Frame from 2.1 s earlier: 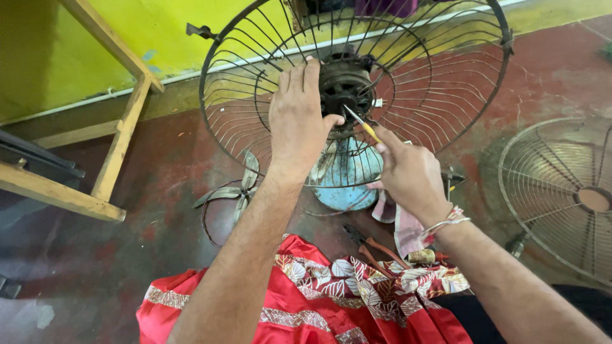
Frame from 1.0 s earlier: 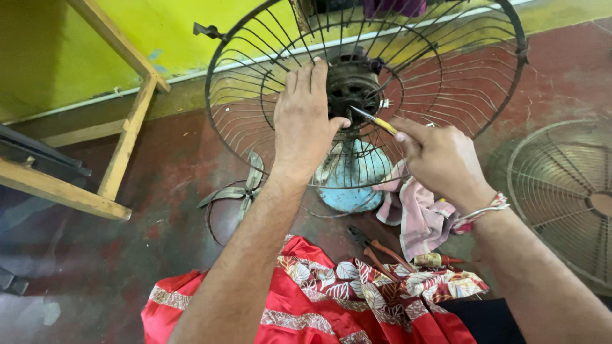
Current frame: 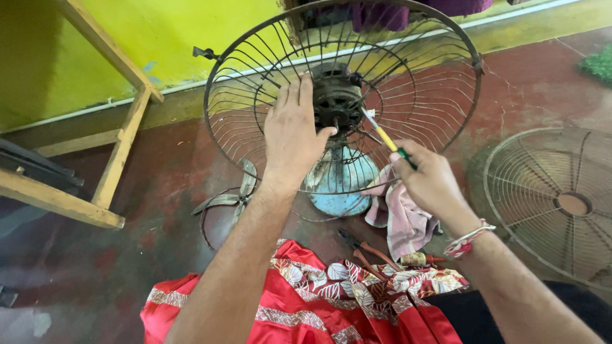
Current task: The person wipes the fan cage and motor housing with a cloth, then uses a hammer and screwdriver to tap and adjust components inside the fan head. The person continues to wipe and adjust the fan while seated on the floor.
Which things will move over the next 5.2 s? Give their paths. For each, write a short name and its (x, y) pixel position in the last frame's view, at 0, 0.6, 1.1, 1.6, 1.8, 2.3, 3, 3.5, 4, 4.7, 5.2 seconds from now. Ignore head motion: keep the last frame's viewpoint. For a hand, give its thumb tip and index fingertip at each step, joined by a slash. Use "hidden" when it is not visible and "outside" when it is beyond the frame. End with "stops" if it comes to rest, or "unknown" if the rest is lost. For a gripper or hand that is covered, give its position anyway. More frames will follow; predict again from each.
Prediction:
yellow and green screwdriver: (386, 140) (367, 143) (368, 143) (366, 142) (367, 143) (362, 162) (362, 161) (364, 158) (368, 154) (372, 151) (377, 150)
left hand: (336, 132)/(304, 75) (322, 105)/(302, 82) (322, 107)/(307, 79) (321, 103)/(308, 76) (322, 105)/(313, 73) (324, 109)/(313, 76) (324, 109)/(311, 78) (324, 109)/(313, 77) (323, 108)/(314, 80) stops
right hand: (392, 157)/(392, 145) (376, 159)/(364, 154) (377, 156)/(363, 155) (375, 155)/(361, 157) (375, 156)/(361, 158) (369, 174)/(357, 178) (369, 173)/(355, 177) (372, 172)/(360, 177) (370, 167)/(372, 161) (375, 167)/(376, 162) (391, 155)/(373, 161)

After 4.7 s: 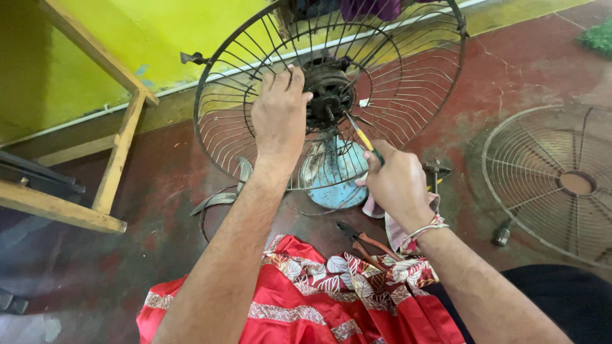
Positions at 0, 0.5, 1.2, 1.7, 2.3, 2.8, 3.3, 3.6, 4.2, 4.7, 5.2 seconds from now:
table fan with wire cage and blue base: (329, 91) (331, 93) (322, 91) (322, 94) (321, 94) (321, 94) (318, 93) (322, 94) (316, 95) (321, 90) (319, 90)
left hand: (312, 99)/(299, 70) (313, 100)/(300, 71) (308, 118)/(297, 113) (308, 157)/(306, 150) (314, 153)/(316, 145) (311, 152)/(316, 148) (302, 155)/(300, 149) (325, 145)/(318, 136) (319, 145)/(318, 144) (322, 107)/(314, 68) (326, 99)/(331, 49)
right hand: (368, 155)/(369, 151) (385, 142)/(366, 149) (369, 156)/(373, 147) (362, 157)/(368, 150) (365, 153)/(366, 146) (366, 156)/(366, 145) (367, 155)/(367, 145) (366, 156)/(368, 146) (370, 152)/(373, 145) (369, 145)/(361, 157) (368, 151)/(359, 162)

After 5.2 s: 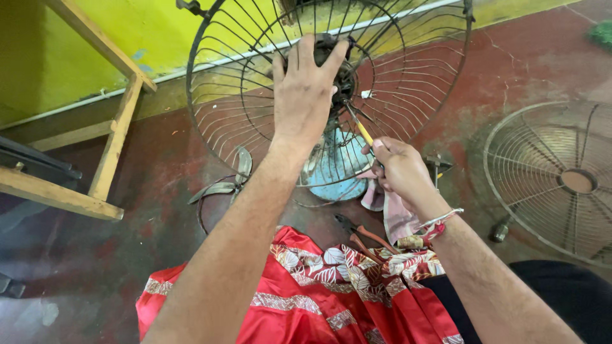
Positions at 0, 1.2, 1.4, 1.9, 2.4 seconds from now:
yellow and green screwdriver: (365, 134) (366, 134) (366, 133) (365, 130) (368, 121)
left hand: (335, 89)/(343, 35) (328, 71)/(332, 40) stops
right hand: (376, 144)/(366, 155) (375, 140)/(362, 150) (369, 146)/(367, 149) (366, 152)/(377, 142) (379, 129)/(367, 118)

